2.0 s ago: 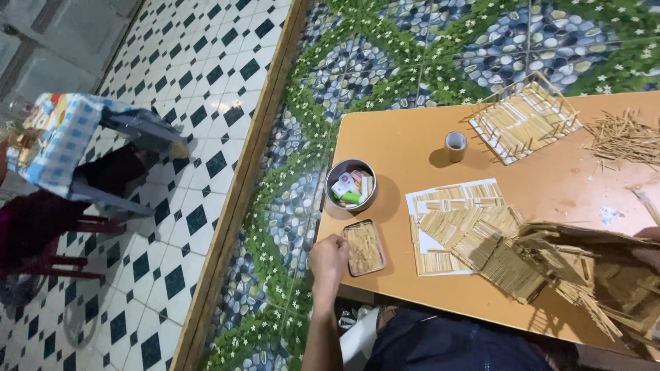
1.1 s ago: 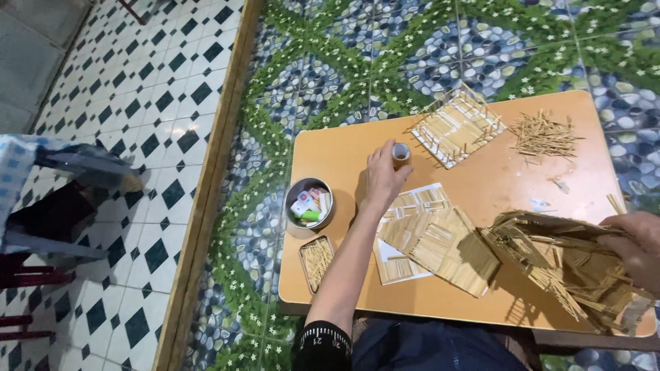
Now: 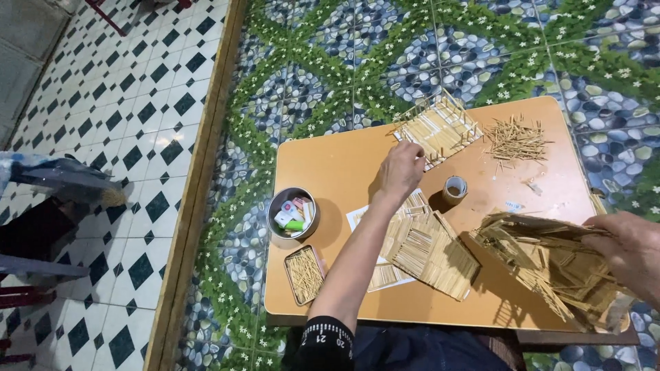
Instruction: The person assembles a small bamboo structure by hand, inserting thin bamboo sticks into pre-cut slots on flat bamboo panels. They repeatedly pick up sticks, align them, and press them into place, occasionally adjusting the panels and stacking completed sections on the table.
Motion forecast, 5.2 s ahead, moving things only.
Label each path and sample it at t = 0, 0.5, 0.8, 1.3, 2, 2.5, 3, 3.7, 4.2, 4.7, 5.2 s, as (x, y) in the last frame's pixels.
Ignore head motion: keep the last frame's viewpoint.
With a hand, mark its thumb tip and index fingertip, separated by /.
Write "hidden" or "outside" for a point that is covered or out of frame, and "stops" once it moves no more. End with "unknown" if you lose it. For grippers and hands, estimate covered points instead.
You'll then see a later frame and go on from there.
bamboo stick house model: (555, 266) (540, 269) (527, 274) (460, 274) (444, 261) (444, 260) (440, 251) stops
pointed flat bamboo panel: (431, 253) (431, 251) (425, 266) (399, 286) (399, 286) (399, 286) hidden hidden hidden hidden hidden
small bunch of bamboo sticks: (597, 204) (597, 204) (597, 204) (597, 204) (597, 204) (522, 242) (455, 277) (424, 266) (420, 267) (424, 267) (421, 274)
left hand: (422, 156)/(421, 161) (413, 242)/(402, 217) (400, 252)/(387, 252) (418, 284)/(396, 230) (385, 255)/(378, 234) (380, 245)/(381, 238) (453, 274)/(449, 262) (427, 269)/(428, 264) (427, 265)/(430, 269) stops
right hand: (586, 235)/(588, 225) (572, 242)/(571, 227) (559, 239)/(554, 234) (485, 227)/(474, 243) (529, 245)/(513, 234) (520, 253)/(520, 250) (459, 272)/(462, 272) (437, 261)/(439, 264) (432, 258)/(435, 265) (435, 256)/(431, 241) (432, 258)/(431, 257)

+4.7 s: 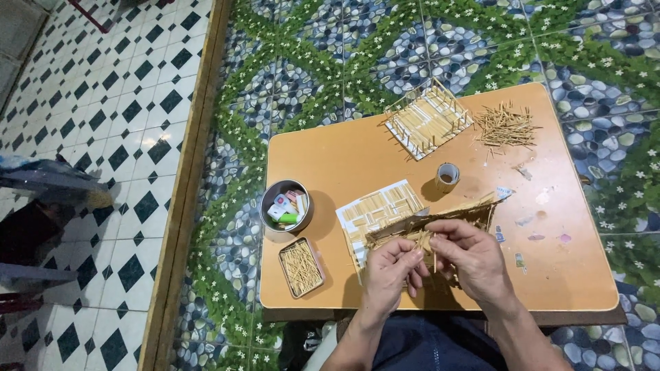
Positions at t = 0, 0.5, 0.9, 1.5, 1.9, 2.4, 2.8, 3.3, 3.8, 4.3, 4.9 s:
small bunch of bamboo sticks: (427, 245) (423, 253) (420, 255) (416, 239) (413, 239) (410, 233) (417, 239) (420, 248) (424, 246) stops
left hand: (422, 251)/(424, 256) (423, 251)/(424, 256) (413, 247)/(416, 253) (413, 244)/(415, 249) (413, 243)/(415, 247) (409, 243)/(411, 243) (416, 246)/(416, 247) (415, 244)/(416, 248) (417, 246)/(418, 244) (413, 245)/(415, 240) (418, 247)/(420, 248)
right hand: (432, 242)/(428, 228) (429, 244)/(428, 243) (428, 246)/(430, 250) (424, 239)/(423, 240) (419, 238)/(414, 240) (432, 235)/(431, 241) (419, 237)/(420, 245) (427, 237)/(422, 231) (425, 235)/(423, 238) (426, 235)/(428, 236) (423, 235)/(421, 238)

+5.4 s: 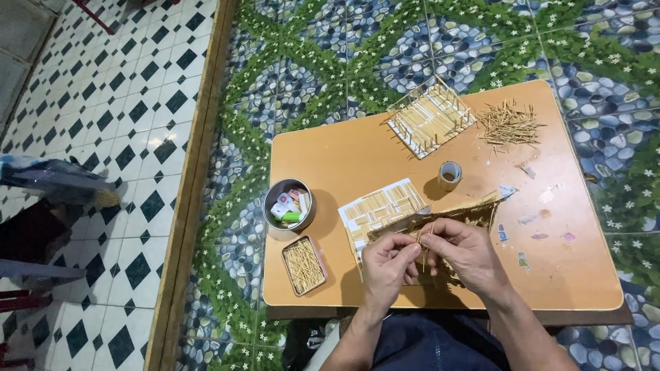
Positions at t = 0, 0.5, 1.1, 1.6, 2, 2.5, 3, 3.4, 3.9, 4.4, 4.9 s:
right hand: (423, 238)/(419, 241) (424, 241)/(422, 248) (426, 239)/(426, 244) (423, 242)/(425, 248) (425, 239)/(424, 241) (426, 239)/(424, 242) (423, 238)/(422, 235) (431, 231)/(430, 219) (427, 236)/(422, 225) (426, 227)/(418, 214) (420, 229)/(409, 218)

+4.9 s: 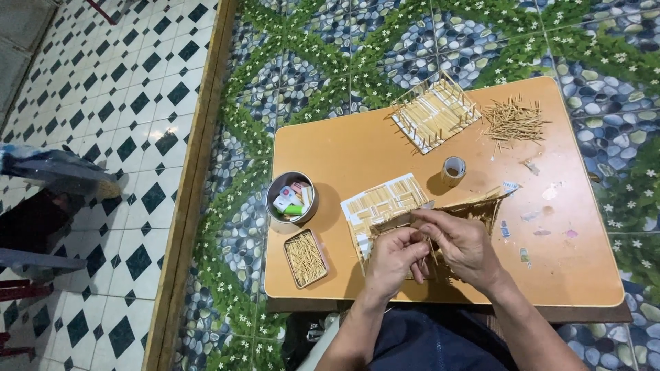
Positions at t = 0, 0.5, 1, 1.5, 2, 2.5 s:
bamboo stick house model: (443, 227) (443, 227) (443, 227) (443, 227) (438, 239) (437, 241)
small bunch of bamboo sticks: (428, 247) (427, 250) (375, 249) (292, 253) hidden hidden
left hand: (428, 246)/(429, 244) (425, 241)/(435, 239) (385, 252)/(389, 242) (289, 259)/(283, 242) (343, 250)/(340, 234) (383, 254)/(384, 238)
right hand: (423, 221)/(412, 211) (422, 222)/(415, 221) (430, 238)/(419, 216) (433, 241)/(429, 224) (445, 232)/(438, 241) (407, 247)/(436, 250)

